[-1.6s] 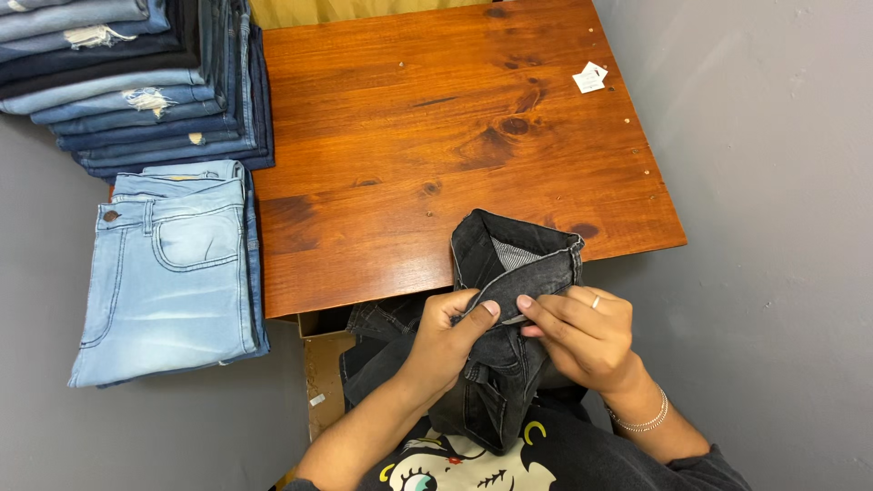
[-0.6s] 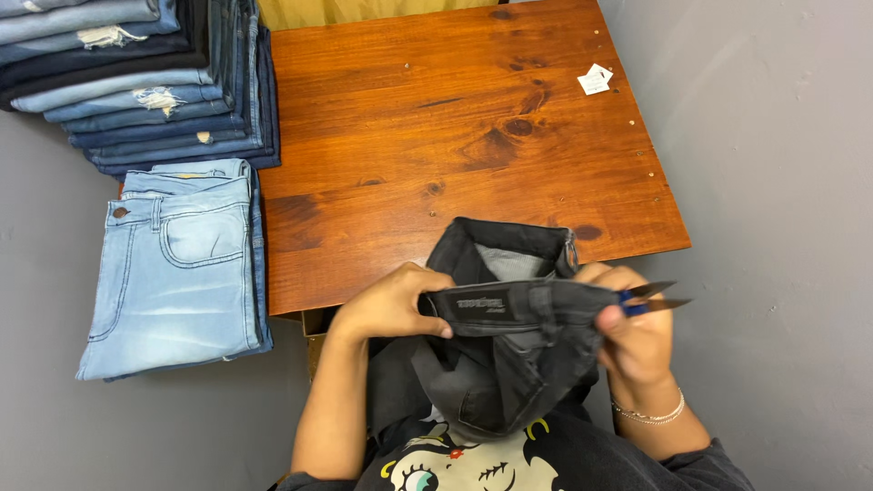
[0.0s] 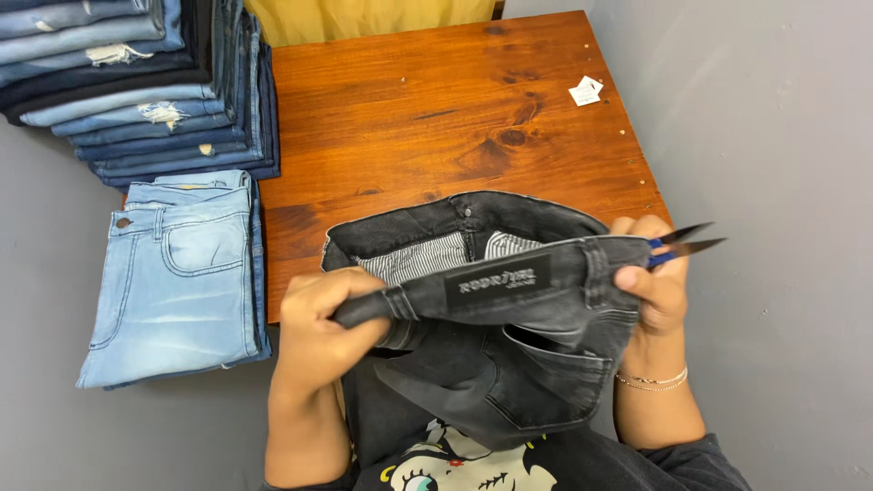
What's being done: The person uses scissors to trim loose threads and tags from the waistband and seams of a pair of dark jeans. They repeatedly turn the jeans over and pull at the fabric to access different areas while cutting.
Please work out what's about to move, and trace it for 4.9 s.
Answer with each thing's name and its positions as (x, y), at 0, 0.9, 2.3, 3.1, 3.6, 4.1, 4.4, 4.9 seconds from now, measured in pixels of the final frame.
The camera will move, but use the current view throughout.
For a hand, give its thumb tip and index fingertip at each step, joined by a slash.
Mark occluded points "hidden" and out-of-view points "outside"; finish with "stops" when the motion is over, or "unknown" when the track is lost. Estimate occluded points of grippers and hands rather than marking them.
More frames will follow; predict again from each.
dark grey jeans: (488, 327) (488, 335) (456, 316) (441, 311) (443, 313) (445, 312) (445, 312) (476, 315)
blue-handled thread snips: (675, 245) (571, 263) (534, 298) (502, 320) (505, 319) (516, 318) (538, 320) (600, 289)
left hand: (392, 306)/(392, 306) (485, 291)/(488, 259) (496, 320)/(487, 322) (503, 314)/(499, 319) (508, 315)/(505, 316) (511, 314)/(508, 315) (518, 318)/(515, 317) (438, 293)/(432, 269)
right hand: (612, 279)/(637, 263) (535, 306)/(530, 270) (493, 302)/(497, 299) (507, 324)/(500, 296) (508, 322)/(502, 296) (521, 323)/(512, 297) (499, 345)/(508, 275) (566, 267)/(573, 265)

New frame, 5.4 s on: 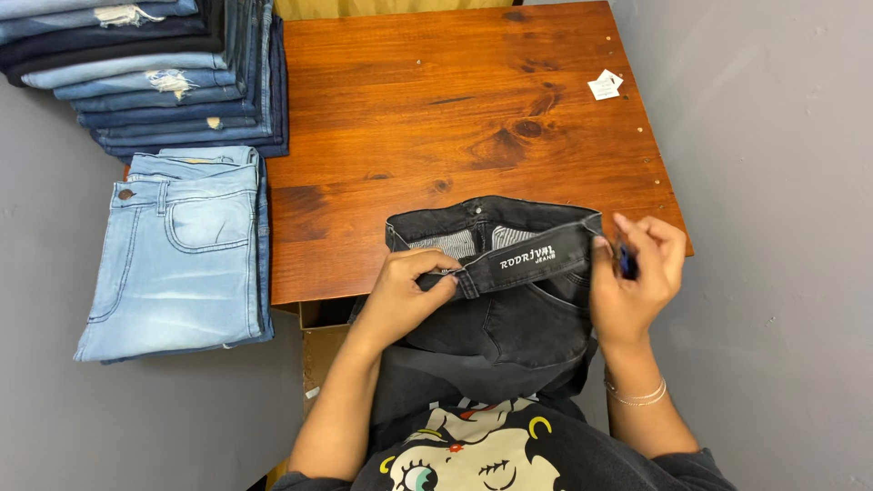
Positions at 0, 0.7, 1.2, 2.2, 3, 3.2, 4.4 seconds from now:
blue-handled thread snips: (625, 261) (515, 296) (529, 290) (517, 294) (591, 282) (549, 274) (602, 318)
left hand: (454, 279)/(463, 272) (485, 283)/(494, 278) (498, 295)/(502, 295) (515, 293)/(513, 290) (501, 285)/(501, 282) (501, 285)/(501, 283) (517, 303)/(520, 297)
right hand: (606, 230)/(617, 220) (498, 289)/(504, 298) (498, 289)/(504, 280) (518, 299)/(513, 274) (564, 272)/(561, 239) (528, 262)/(533, 255) (547, 311)/(552, 305)

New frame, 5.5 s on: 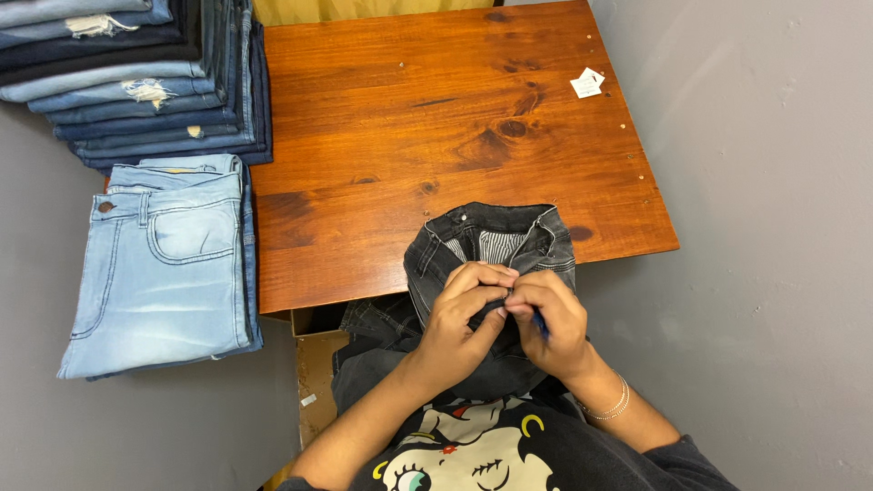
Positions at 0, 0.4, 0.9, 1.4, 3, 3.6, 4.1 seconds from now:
dark grey jeans: (484, 311) (482, 311) (485, 311) (484, 310) (499, 191) (457, 276) (468, 263)
blue-handled thread snips: (540, 322) (543, 319) (548, 320) (549, 306) hidden (548, 235) (478, 307)
left hand: (510, 305)/(513, 299) (506, 305)/(514, 296) (501, 301)/(505, 295) (505, 304)/(505, 300) (386, 148)/(360, 98) (418, 268)/(423, 249) (441, 288)/(453, 267)
right hand: (510, 300)/(505, 301) (506, 297)/(505, 297) (526, 301)/(517, 304) (526, 287)/(517, 295) unknown

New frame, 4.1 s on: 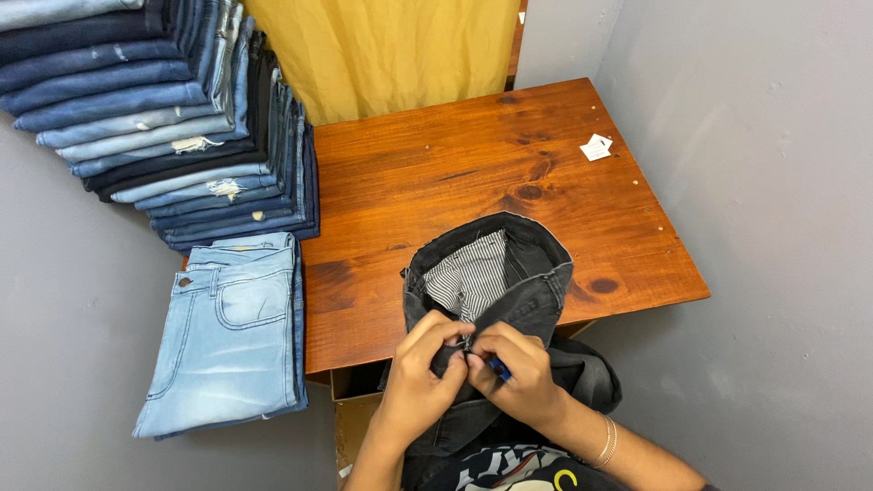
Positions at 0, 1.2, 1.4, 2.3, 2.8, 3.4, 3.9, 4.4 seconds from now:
blue-handled thread snips: (496, 366) (515, 355) (498, 353) (499, 353) (501, 353) (525, 371) (657, 374) (587, 396)
left hand: (461, 349)/(471, 329) (479, 344)/(486, 342) (486, 347)/(491, 344) (495, 354)/(498, 351) (491, 352)/(494, 352) (504, 357)/(507, 355) (500, 360)/(502, 363) (543, 369)/(551, 369)
right hand: (469, 355)/(477, 355) (505, 368)/(492, 316) (501, 363)/(493, 323) (503, 360)/(495, 330) (510, 360)/(501, 338) (509, 348)/(502, 350) (649, 384)/(653, 382) (565, 377)/(559, 369)

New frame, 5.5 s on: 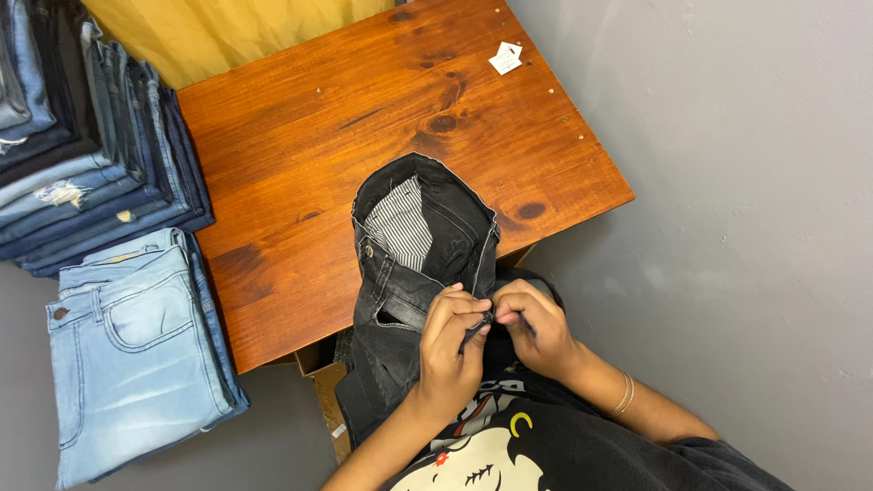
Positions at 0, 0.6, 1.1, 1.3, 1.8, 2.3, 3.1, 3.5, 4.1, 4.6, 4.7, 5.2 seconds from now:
dark grey jeans: (420, 280) (423, 283) (424, 283) (422, 283) (420, 283) (422, 285) (421, 285) (421, 285) (419, 288) (439, 305) (445, 305) (449, 303)
blue-handled thread snips: hidden (523, 342) (520, 332) (526, 324) (483, 320) (483, 318) (529, 348) (528, 330) (508, 344) (564, 302) (576, 292) (571, 270)
left hand: (481, 321)/(488, 317) (470, 318)/(475, 315) (481, 324)/(484, 326) (476, 325)/(479, 325) (471, 323)/(477, 324) (474, 322)/(478, 322) (476, 325)/(481, 324) (474, 325)/(478, 326) (477, 330)/(474, 323) (385, 300)/(375, 288) (378, 307)/(376, 285) (394, 309)/(396, 300)
right hand: (506, 315)/(500, 315) (522, 338)/(500, 333) (492, 325)/(488, 322) (497, 320)/(492, 317) (490, 325)/(477, 295) (489, 324)/(479, 304) (490, 333)/(485, 319) (505, 323)/(498, 323) (474, 347)/(469, 317) (532, 284)/(533, 294) (544, 269)/(543, 283) (541, 248)/(540, 263)

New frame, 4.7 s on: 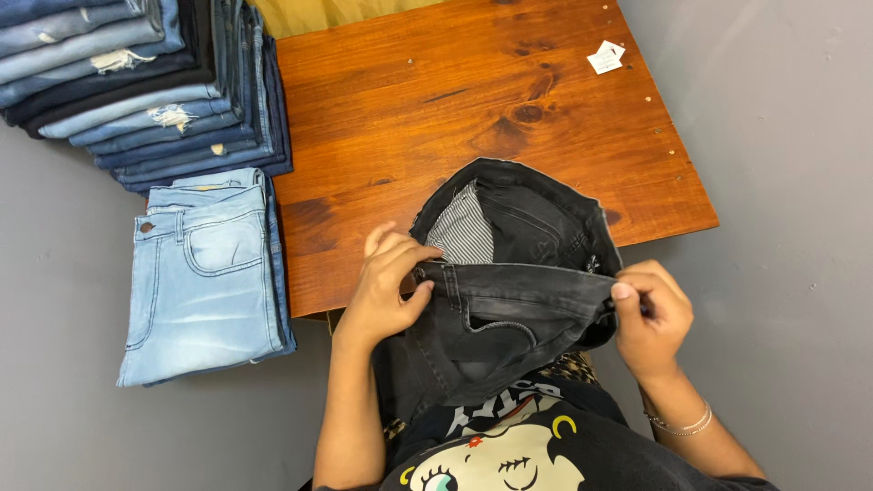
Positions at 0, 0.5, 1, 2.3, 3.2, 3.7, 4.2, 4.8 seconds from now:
dark grey jeans: (505, 293) (508, 293) (501, 287) (499, 289) (487, 273) (483, 277) (470, 280) (467, 277)
blue-handled thread snips: (645, 308) (642, 285) (631, 284) (628, 282) (585, 301) (546, 332) (550, 368) (521, 357)
left hand: (438, 282)/(440, 260) (452, 287)/(456, 279) (468, 278)/(453, 275) (449, 272)/(450, 263) (532, 363)/(529, 289) (459, 304)/(462, 278) (449, 293)/(446, 275) (451, 295)/(439, 274)
right hand: (617, 278)/(609, 293) (615, 257)/(608, 272) (598, 256)/(595, 268) (593, 255)/(591, 265) (548, 280)/(547, 285) (501, 324)/(499, 300) (510, 334)/(508, 335) (474, 337)/(481, 334)

